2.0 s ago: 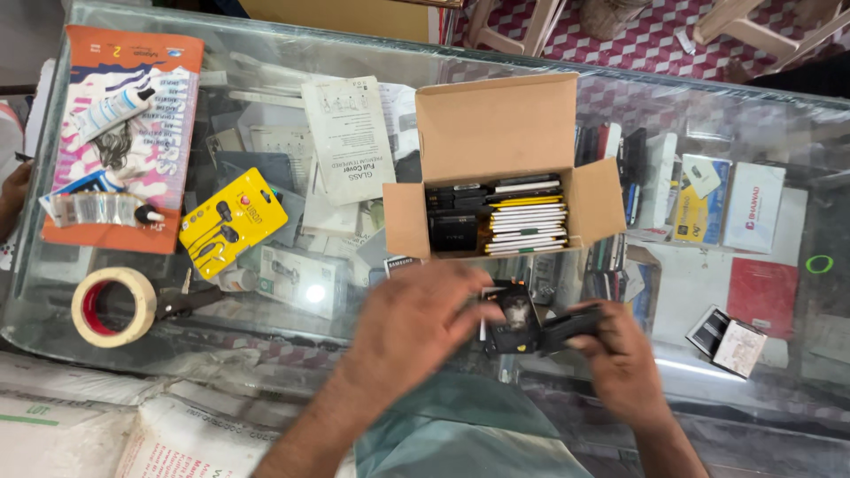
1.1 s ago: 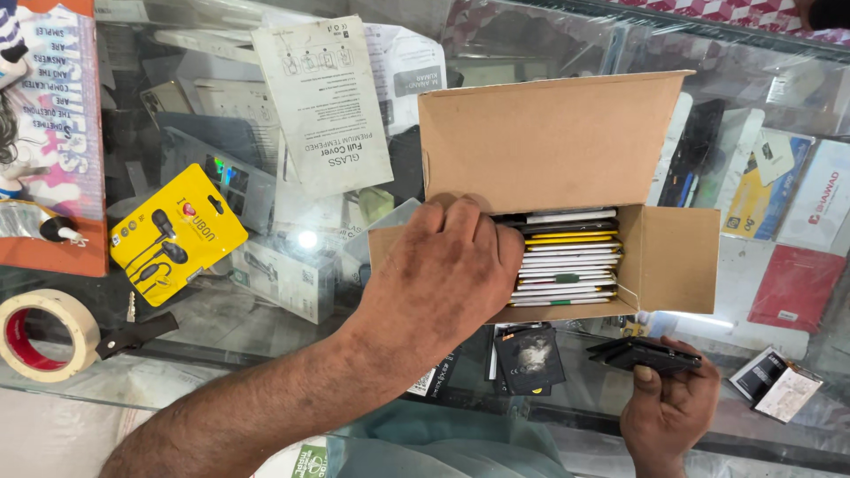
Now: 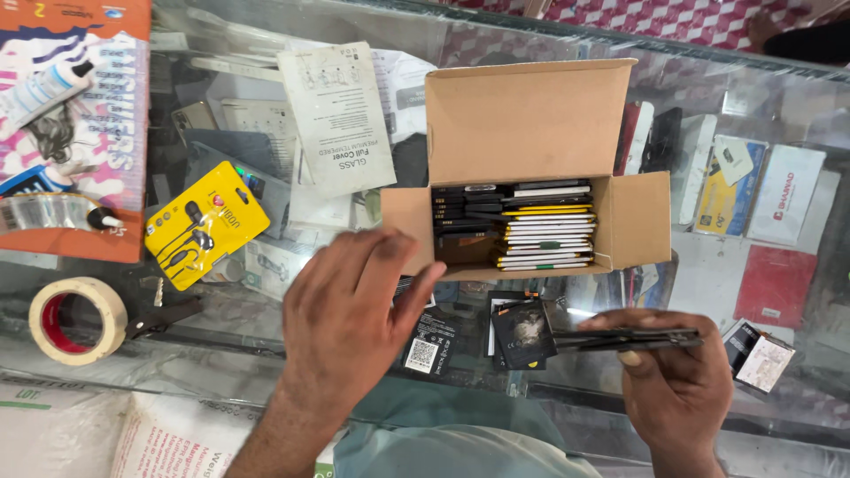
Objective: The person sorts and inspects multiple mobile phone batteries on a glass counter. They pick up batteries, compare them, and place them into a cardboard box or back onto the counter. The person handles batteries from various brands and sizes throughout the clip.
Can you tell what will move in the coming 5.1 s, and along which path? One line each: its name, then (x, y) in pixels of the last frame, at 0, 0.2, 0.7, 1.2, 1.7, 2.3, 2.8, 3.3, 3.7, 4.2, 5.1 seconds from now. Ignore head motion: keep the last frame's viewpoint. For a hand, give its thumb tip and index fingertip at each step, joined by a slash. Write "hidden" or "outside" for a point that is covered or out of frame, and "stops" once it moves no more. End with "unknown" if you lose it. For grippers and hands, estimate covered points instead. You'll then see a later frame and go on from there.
stack of black phone batteries: (627, 340) (553, 270) (464, 254) (465, 271) (486, 275) (486, 275) (486, 275) (486, 275) (486, 275) hidden hidden
black batteries with worn label: (523, 333) (523, 333) (523, 333) (523, 333) (523, 333) (516, 336) (533, 341) (524, 330) (541, 346) (483, 262) (479, 251)
left hand: (442, 269)/(412, 242) (432, 305)/(405, 280) (422, 311)/(390, 277) (431, 274)/(430, 248) (456, 273)/(454, 252) (452, 259)/(458, 242) (506, 383)/(490, 356) (525, 369)/(502, 326) (530, 393)/(515, 359) (440, 278)/(436, 224) (416, 302)/(410, 267)
right hand: (626, 350)/(648, 326) (548, 283)/(573, 248) (470, 265)/(485, 238) (474, 280)/(478, 235) (572, 298)/(581, 275) (523, 387)/(529, 308) (540, 366)/(569, 321) (530, 357)/(564, 310) (540, 383)/(550, 348) (487, 298)/(501, 267) (464, 267)/(474, 239)

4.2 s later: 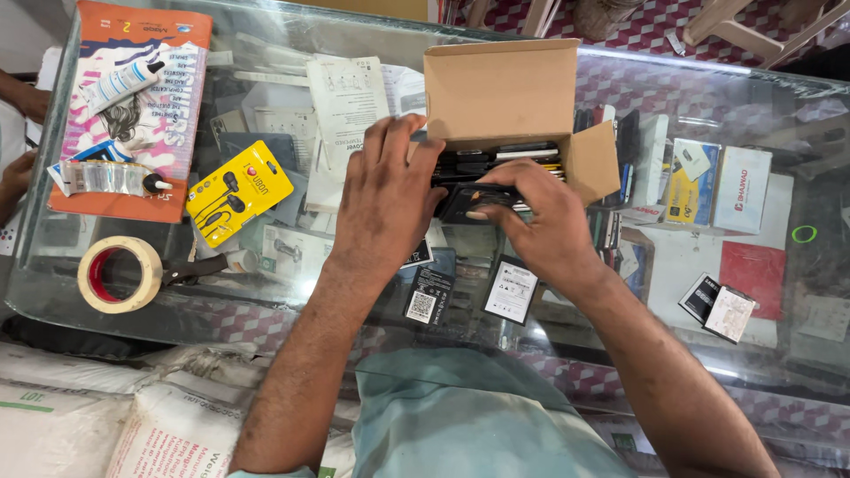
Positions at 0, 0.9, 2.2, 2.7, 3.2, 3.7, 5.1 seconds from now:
black battery with QR code: (426, 297) (426, 297) (426, 297) (426, 297) (426, 297) (435, 288) (514, 182)
black battery with large white label: (510, 291) (510, 291) (510, 291) (519, 276) (513, 292) (492, 303) (513, 290)
left hand: (440, 198)/(438, 141) (420, 220)/(416, 186) (444, 193)/(448, 186) (448, 206)/(455, 192) (445, 218)/(455, 193) (439, 319)/(432, 278) (474, 235)/(453, 196)
right hand: (477, 212)/(487, 182) (460, 197)/(467, 172) (495, 199)/(492, 187) (515, 291)/(534, 249) (502, 316)/(530, 259) (466, 312)/(470, 271) (534, 191)/(534, 163)

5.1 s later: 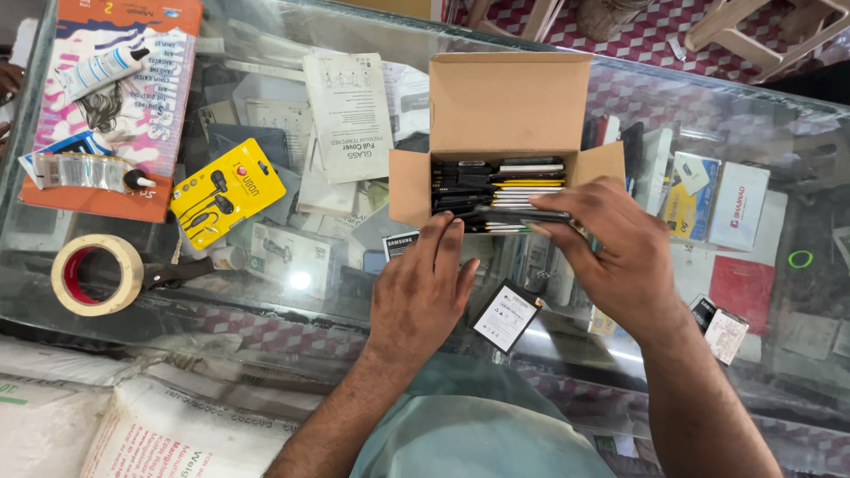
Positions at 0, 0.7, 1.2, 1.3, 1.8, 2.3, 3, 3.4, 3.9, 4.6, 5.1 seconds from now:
black battery with QR code: (521, 216) (461, 204) (469, 205) (472, 206) (469, 200) (483, 185) (530, 237) (521, 252) (483, 199) (468, 199) (468, 200)
left hand: (475, 263)/(455, 223) (471, 270)/(459, 229) (449, 241)/(442, 207) (449, 226)/(444, 194) (444, 216)/(444, 212) (450, 198)/(440, 184) (485, 258)/(476, 209) (485, 256)/(496, 233) (454, 257)/(451, 222) (452, 268)/(452, 228) (456, 268)/(449, 227)
right hand: (540, 227)/(543, 199) (473, 218)/(465, 186) (492, 200)/(486, 192) (487, 201)/(491, 194) (487, 225)/(484, 198) (528, 189)/(529, 165) (559, 259)/(565, 261) (550, 261)/(570, 245) (515, 191)/(520, 179) (492, 184)/(495, 170) (496, 190)/(498, 178)

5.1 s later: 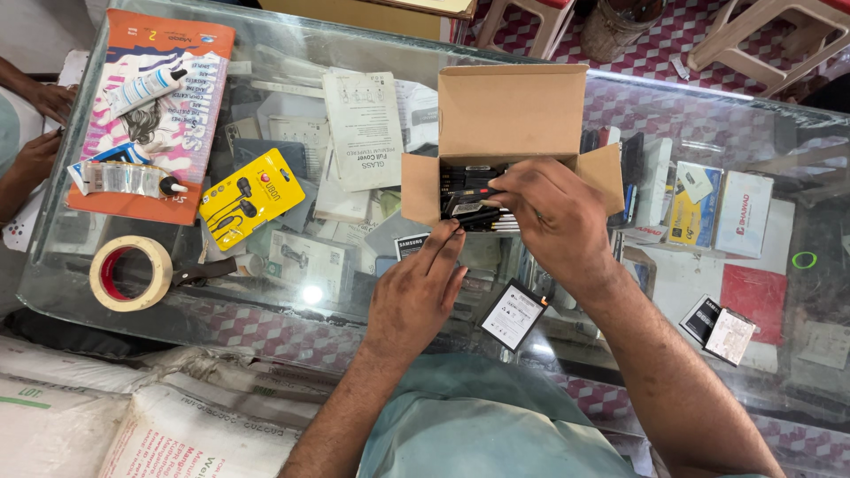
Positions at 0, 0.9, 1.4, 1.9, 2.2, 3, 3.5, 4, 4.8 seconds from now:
black battery with QR code: (473, 206) (477, 207) (480, 208) (490, 214) hidden hidden hidden hidden hidden
black battery with large white label: (513, 315) (513, 315) (513, 315) (513, 315) (513, 315) (453, 281) (419, 262) (463, 293) (453, 306)
Samsung battery: (413, 248) (413, 248) (413, 248) (413, 248) (413, 248) (413, 248) (446, 276) (485, 307) (455, 279)
pair of small batteries, white and black: (720, 331) (720, 331) (720, 331) (720, 331) (720, 331) (709, 328) (676, 325) (524, 331) (492, 331)
left hand: (462, 272)/(456, 232) (473, 256)/(460, 209) (479, 253)/(468, 202) (487, 265)/(474, 199) (497, 268)/(491, 224) (475, 307)/(469, 288) (419, 279)/(401, 233) (468, 298)/(472, 279) (454, 305)/(466, 277)
right hand: (499, 195)/(500, 183) (491, 232)/(490, 190) (497, 238)/(494, 199) (672, 278)/(656, 267) (790, 332)/(794, 323) (679, 346)/(749, 286) (648, 325)/(668, 284) (514, 336)/(537, 297) (489, 328)/(514, 295)

